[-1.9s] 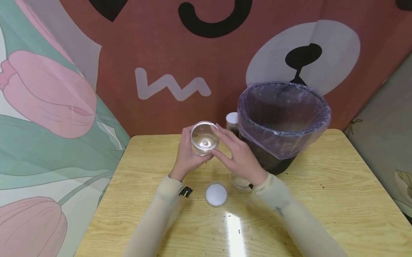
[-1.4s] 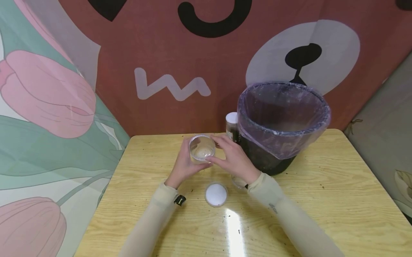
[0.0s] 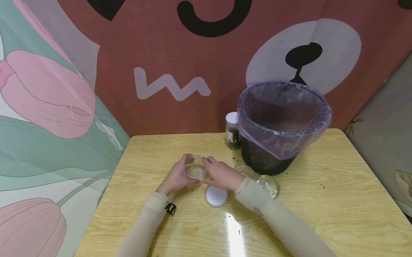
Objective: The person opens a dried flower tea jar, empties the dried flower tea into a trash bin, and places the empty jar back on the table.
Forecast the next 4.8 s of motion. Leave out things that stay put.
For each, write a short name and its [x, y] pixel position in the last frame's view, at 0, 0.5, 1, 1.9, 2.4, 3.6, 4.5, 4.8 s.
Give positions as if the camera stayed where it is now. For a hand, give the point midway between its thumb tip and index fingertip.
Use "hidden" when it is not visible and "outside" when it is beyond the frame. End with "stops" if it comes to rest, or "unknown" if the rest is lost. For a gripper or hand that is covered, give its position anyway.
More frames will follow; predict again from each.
slim clear jar of dark tea leaves: [233, 133] [233, 133] [233, 133] [233, 133] [233, 133] [233, 134] [224, 140] [226, 147]
white screw lid of the slim jar: [232, 117] [232, 117] [232, 117] [232, 117] [232, 117] [232, 119] [224, 125] [226, 131]
left hand: [198, 169] [198, 169] [198, 169] [203, 138] [225, 126] [234, 124] [226, 131] [228, 137]
right hand: [203, 170] [203, 170] [203, 170] [213, 159] [242, 138] [263, 129] stops

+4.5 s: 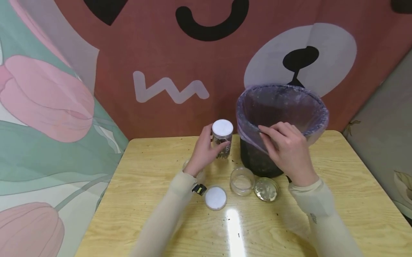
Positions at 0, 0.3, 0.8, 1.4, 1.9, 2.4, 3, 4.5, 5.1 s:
slim clear jar of dark tea leaves: [223, 142] [224, 149] [229, 160] [233, 170] [231, 173] stops
white screw lid of the slim jar: [223, 128] [224, 133] [229, 144] [233, 154] [232, 157] [232, 159] stops
left hand: [224, 133] [227, 140] [232, 151] [235, 160] [238, 164] [240, 166] [244, 172] stops
right hand: [262, 132] [262, 132] [253, 134] [227, 153] [225, 158] [224, 161] [226, 165] [227, 167] [236, 162]

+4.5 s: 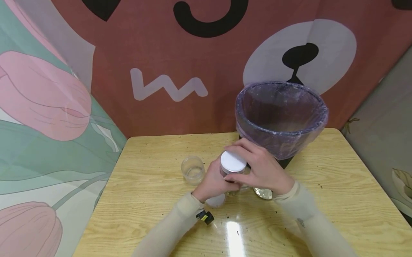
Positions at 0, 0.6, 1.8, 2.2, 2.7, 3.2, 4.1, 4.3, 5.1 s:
slim clear jar of dark tea leaves: [232, 176] [231, 174] [230, 174] [232, 175] [233, 176] [234, 177] [229, 171] [228, 170] [227, 168]
white screw lid of the slim jar: [234, 161] [232, 159] [230, 158] [233, 160] [234, 160] [237, 159] [257, 157] [258, 158] [271, 169]
right hand: [226, 166] [235, 161] [238, 158] [232, 161] [235, 160] [238, 159] [256, 154] [256, 157] [265, 170]

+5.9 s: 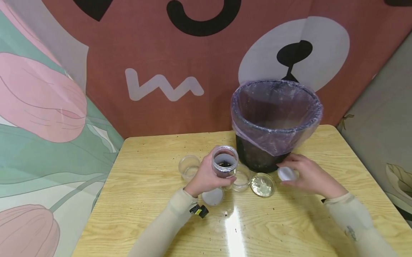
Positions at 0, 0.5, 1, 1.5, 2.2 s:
slim clear jar of dark tea leaves: [225, 166] [225, 166] [224, 165] [223, 163] [216, 143]
left hand: [237, 166] [236, 166] [235, 166] [234, 164] [224, 139]
right hand: [282, 176] [289, 174] [288, 176] [293, 163] [300, 125]

